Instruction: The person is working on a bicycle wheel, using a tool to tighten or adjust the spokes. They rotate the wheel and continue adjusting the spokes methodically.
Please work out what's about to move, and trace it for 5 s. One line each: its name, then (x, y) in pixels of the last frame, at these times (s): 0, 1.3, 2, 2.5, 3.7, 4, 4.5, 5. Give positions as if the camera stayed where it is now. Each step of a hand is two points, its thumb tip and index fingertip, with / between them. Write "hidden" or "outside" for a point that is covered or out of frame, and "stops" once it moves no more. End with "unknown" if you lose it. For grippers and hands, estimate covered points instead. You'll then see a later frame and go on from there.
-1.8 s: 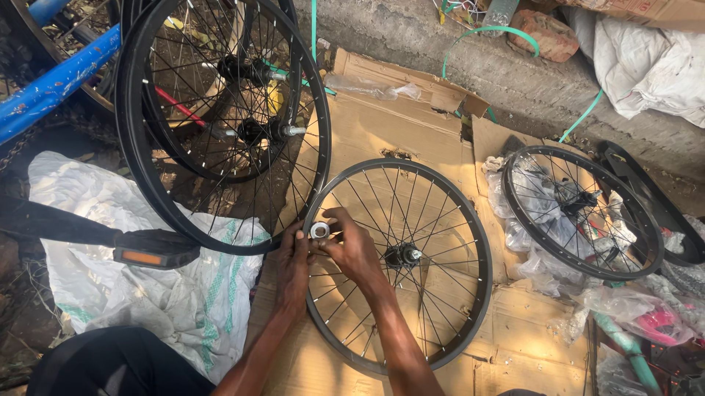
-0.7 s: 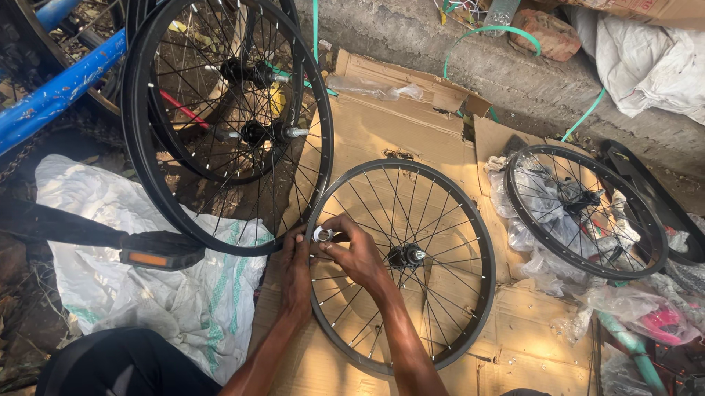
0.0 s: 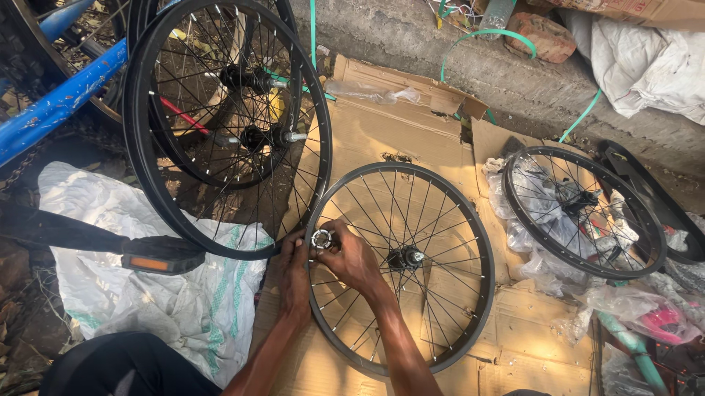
left hand: (300, 240)/(310, 232) (302, 240)/(308, 233) (296, 240)/(307, 241) (292, 241)/(306, 243) (294, 240)/(306, 244) (294, 242)/(305, 245) (293, 243)/(305, 247) (300, 235)/(311, 235)
right hand: (314, 252)/(323, 236) (326, 242)/(333, 226) (321, 252)/(327, 234) (328, 250)/(332, 239) (314, 262)/(323, 247) (321, 256)/(328, 245) (315, 261)/(326, 245) (324, 254)/(330, 234)

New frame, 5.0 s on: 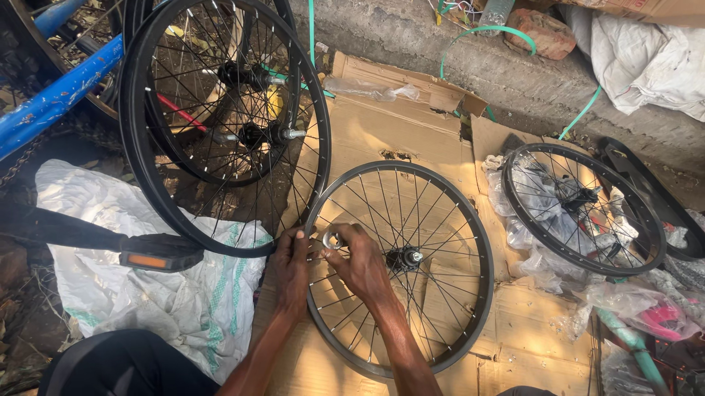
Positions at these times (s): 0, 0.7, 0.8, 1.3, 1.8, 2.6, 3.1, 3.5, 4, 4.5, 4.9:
round silver spoke wrench: (332, 240) (318, 242) (322, 240) (318, 242) (318, 240) (321, 242) stops

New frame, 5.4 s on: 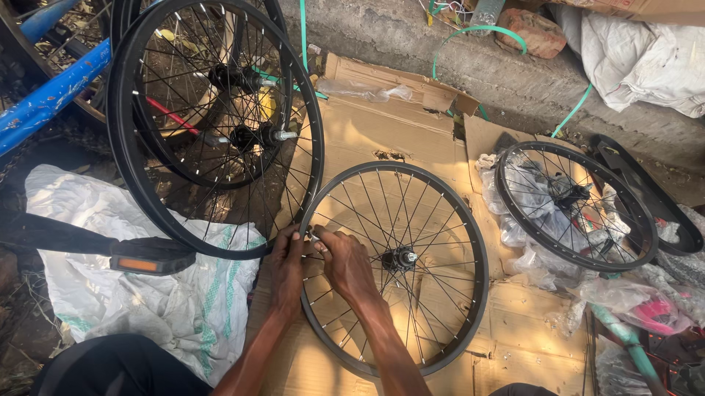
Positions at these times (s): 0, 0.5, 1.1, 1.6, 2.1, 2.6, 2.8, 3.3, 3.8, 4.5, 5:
round silver spoke wrench: (313, 238) (316, 236) (312, 241) (314, 244) (312, 242) (313, 247) (319, 253) (317, 235) (314, 236) (324, 237) (312, 262)
left hand: (297, 235)/(306, 228) (294, 238)/(304, 234) (291, 236)/(301, 239) (292, 237)/(301, 241) (291, 238)/(300, 246) (294, 237)/(302, 228) (293, 235)/(303, 226) (296, 235)/(306, 232) (294, 238)/(306, 235) stops
right hand: (320, 243)/(323, 230) (319, 248)/(329, 230) (311, 248)/(322, 241) (306, 257)/(317, 245) (307, 257)/(324, 240) (307, 264)/(318, 248) (312, 263)/(322, 246) (313, 244)/(318, 224) (313, 244)/(320, 232) (318, 250)/(327, 228) (316, 267)/(322, 260)

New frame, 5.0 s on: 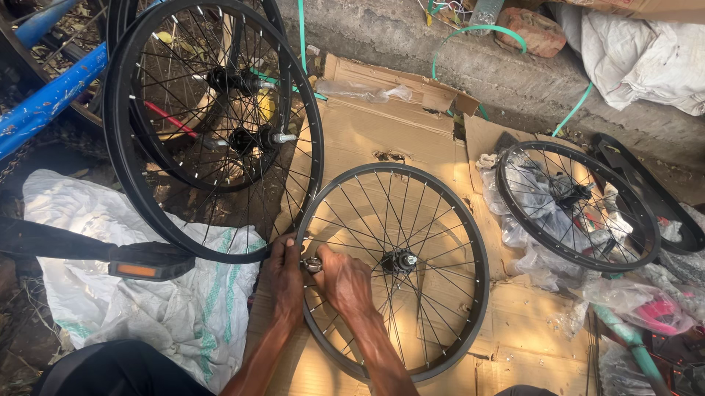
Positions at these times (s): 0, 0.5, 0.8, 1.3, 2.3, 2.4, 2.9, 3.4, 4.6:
round silver spoke wrench: (313, 264) (311, 270) (311, 266) (320, 271) (315, 242) (313, 243) (314, 240) (314, 243) (314, 250)
left hand: (289, 241)/(302, 241) (289, 242)/(302, 242) (290, 243)/(302, 244) (293, 235)/(305, 226) (291, 239)/(302, 239) (290, 240)/(301, 239) (291, 241)/(302, 243) (292, 241)/(301, 244) (294, 239)/(301, 226)
right hand: (316, 269)/(323, 262) (305, 276)/(315, 262) (317, 267)/(320, 255) (317, 281)/(324, 267) (318, 246)/(327, 236) (312, 252)/(323, 236) (312, 250)/(320, 233) (319, 245)/(324, 233) (314, 250)/(323, 241)

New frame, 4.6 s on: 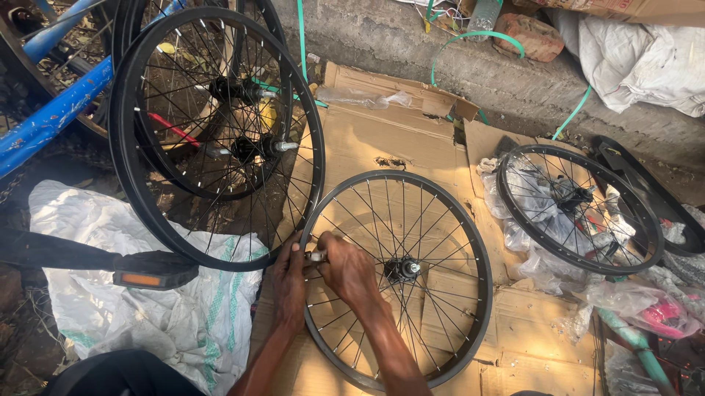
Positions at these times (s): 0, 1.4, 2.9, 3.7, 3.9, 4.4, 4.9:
left hand: (296, 245)/(304, 233) (292, 247)/(302, 253) (288, 249)/(302, 252) (292, 247)/(305, 253) (293, 249)/(306, 239) stops

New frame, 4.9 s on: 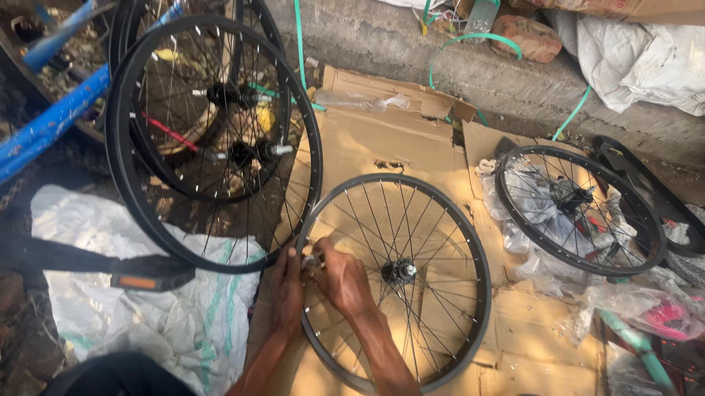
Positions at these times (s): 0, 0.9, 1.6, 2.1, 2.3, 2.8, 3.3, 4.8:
round silver spoke wrench: (313, 262) (311, 264) (334, 255) (314, 251) stops
right hand: (310, 268)/(317, 259) (308, 277)/(319, 263) (323, 262)/(335, 243) (319, 257)/(328, 249) (312, 257)/(324, 247) (317, 259)/(328, 244) (322, 266)/(325, 252) (315, 253)/(322, 248)

